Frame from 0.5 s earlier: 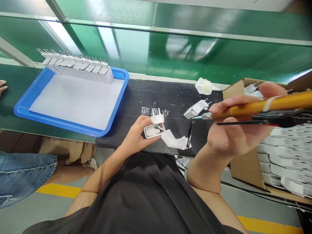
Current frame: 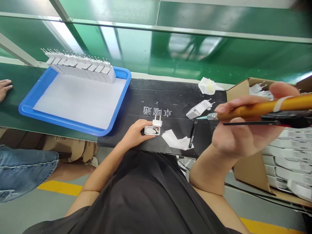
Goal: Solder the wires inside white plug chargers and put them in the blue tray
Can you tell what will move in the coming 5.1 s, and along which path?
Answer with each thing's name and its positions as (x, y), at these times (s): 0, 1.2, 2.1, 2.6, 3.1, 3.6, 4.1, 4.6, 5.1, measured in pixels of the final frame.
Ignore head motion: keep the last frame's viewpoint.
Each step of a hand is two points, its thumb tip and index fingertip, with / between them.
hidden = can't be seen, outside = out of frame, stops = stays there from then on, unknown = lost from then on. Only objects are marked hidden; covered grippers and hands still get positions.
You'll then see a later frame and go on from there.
white plug charger: (153, 129) (151, 123) (151, 123) (149, 124) (150, 124) (151, 123) (150, 127) (151, 127) (154, 122)
gold dispenser tool with teal tip: (275, 107) (275, 106) (278, 105) (282, 104) (285, 104) (288, 104) (292, 104) (291, 104) (292, 101)
left hand: (154, 135)/(154, 125) (148, 130)/(147, 117) (143, 124)/(146, 119) (153, 133)/(154, 115) (152, 127)/(152, 122) (148, 128)/(156, 115) (152, 130)/(154, 123) (153, 131)/(151, 123) (148, 103)/(157, 114)
right hand: (228, 124)/(276, 90) (229, 122)/(274, 92) (230, 123)/(277, 91) (230, 123)/(277, 91) (231, 121)/(279, 90) (233, 119)/(276, 89) (233, 119)/(279, 88) (234, 120)/(277, 89) (229, 119)/(277, 86)

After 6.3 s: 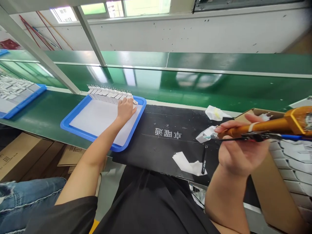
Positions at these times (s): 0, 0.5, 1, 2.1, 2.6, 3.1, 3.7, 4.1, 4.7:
white plug charger: (206, 135) (206, 135) (212, 134) (165, 145) (173, 143) (177, 144) (177, 143) (183, 143) (182, 143)
gold dispenser tool with teal tip: (261, 127) (282, 133) (294, 144) (271, 138) (267, 144) (267, 142) (264, 145) stops
left hand: (135, 107)/(133, 102) (146, 102)/(139, 87) (205, 140)/(206, 130) (165, 151)/(164, 140) (174, 149)/(172, 138) (179, 150)/(177, 137) (182, 149)/(180, 138) (190, 148)/(186, 141) (190, 150)/(184, 139)
right hand: (222, 138)/(246, 117) (232, 143)/(259, 122) (239, 149)/(261, 134) (226, 155)/(243, 123) (199, 155)/(223, 127) (205, 149)/(222, 131) (199, 155)/(221, 133) (197, 154)/(215, 132) (204, 161)/(218, 131)

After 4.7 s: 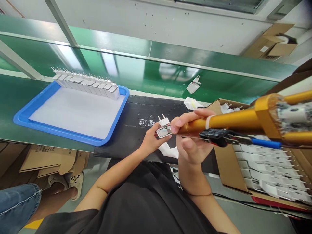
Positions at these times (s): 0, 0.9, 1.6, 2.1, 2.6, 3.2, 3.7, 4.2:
white plug charger: (164, 130) (151, 116) (151, 115) (151, 119) (149, 116) (156, 129) (157, 139) (159, 140)
white plug charger: (194, 86) (194, 86) (169, 81) (165, 106) stops
gold dispenser tool with teal tip: (232, 121) (233, 82) stops
black tweezers: (183, 142) (183, 142) (183, 142) (183, 142) (183, 142) (184, 139) (210, 163) (208, 166)
left hand: (172, 136)/(166, 127) (156, 120)/(152, 114) (155, 120)/(154, 111) (156, 122)/(154, 110) (154, 123)/(152, 111) (166, 135)/(156, 121) (169, 142)/(156, 128) (166, 137)/(160, 130)
right hand: (184, 142)/(196, 114) (219, 104)/(239, 93) (170, 86)/(173, 82) (169, 113)/(174, 100) (168, 147)/(168, 147) (185, 143)/(185, 133) (193, 156)/(196, 148) (188, 161)/(185, 154)

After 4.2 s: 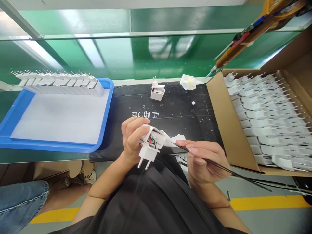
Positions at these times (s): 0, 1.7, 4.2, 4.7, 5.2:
white plug charger: (152, 140) (153, 141) (161, 131) (164, 138) (161, 142)
black tweezers: (214, 164) (213, 158) (177, 116) stops
left hand: (160, 133)/(149, 130) (158, 132)/(150, 131) (164, 134)/(161, 118) (164, 132)/(169, 123) (168, 138)/(167, 136)
right hand: (190, 158)/(185, 151) (189, 155)/(182, 148) (180, 144)/(174, 135) (176, 138)/(172, 134) (169, 145)/(168, 133)

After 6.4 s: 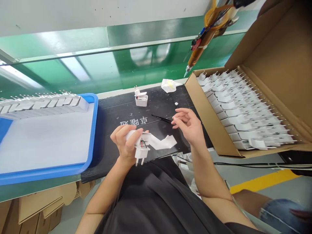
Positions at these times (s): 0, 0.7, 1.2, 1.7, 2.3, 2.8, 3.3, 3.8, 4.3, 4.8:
white plug charger: (139, 142) (138, 134) (138, 134) (138, 133) (143, 145) (144, 147) (142, 148) (142, 147) (132, 138) (141, 144)
small white wad: (176, 103) (176, 108) (175, 113) (177, 121) (155, 142) (151, 144) (160, 144) (165, 138) (175, 125) (183, 113)
left hand: (144, 132)/(142, 129) (140, 130)/(136, 122) (142, 131)/(137, 122) (143, 132)/(137, 122) (145, 136)/(144, 134) (148, 140)/(147, 137) (145, 136)/(144, 137) (146, 136)/(140, 134) (152, 149)/(138, 127) (156, 158)/(146, 121)
right hand: (175, 118)/(175, 111) (176, 104)/(177, 104) (174, 116)/(172, 111) (178, 123)/(175, 117) (159, 144)/(157, 142) (156, 147)/(154, 144) (162, 147)/(164, 142) (167, 140)/(167, 134) (185, 110)/(183, 107) (146, 157)/(145, 128)

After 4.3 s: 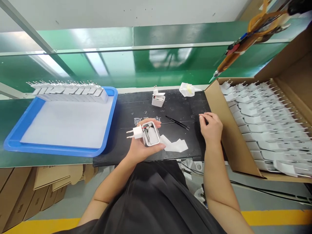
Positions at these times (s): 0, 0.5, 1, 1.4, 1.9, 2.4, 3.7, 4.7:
white plug charger: (149, 133) (156, 140) (160, 133) (159, 135) (162, 135) (160, 137) (106, 91) (108, 94)
white plug charger: (158, 99) (158, 99) (158, 99) (158, 99) (158, 99) (158, 99) (158, 99) (156, 112)
gold dispenser tool with teal tip: (235, 53) (235, 53) (235, 53) (235, 53) (235, 53) (235, 53) (235, 53) (232, 80)
small white wad: (194, 128) (205, 117) (205, 117) (205, 117) (205, 117) (205, 117) (205, 117) hidden
left hand: (166, 147)/(156, 124) (170, 156)/(165, 119) (159, 137)/(156, 126) (155, 131)/(156, 125) (156, 136)/(160, 126) (157, 139)/(157, 129) (111, 96)/(106, 88) (156, 121)/(156, 108)
right hand: (202, 116)/(201, 113) (157, 154)/(162, 126) (160, 140)/(168, 130) (159, 139)/(167, 133) (161, 138)/(168, 128) (157, 139)/(164, 128) (173, 128)/(179, 112) (202, 95)/(215, 77)

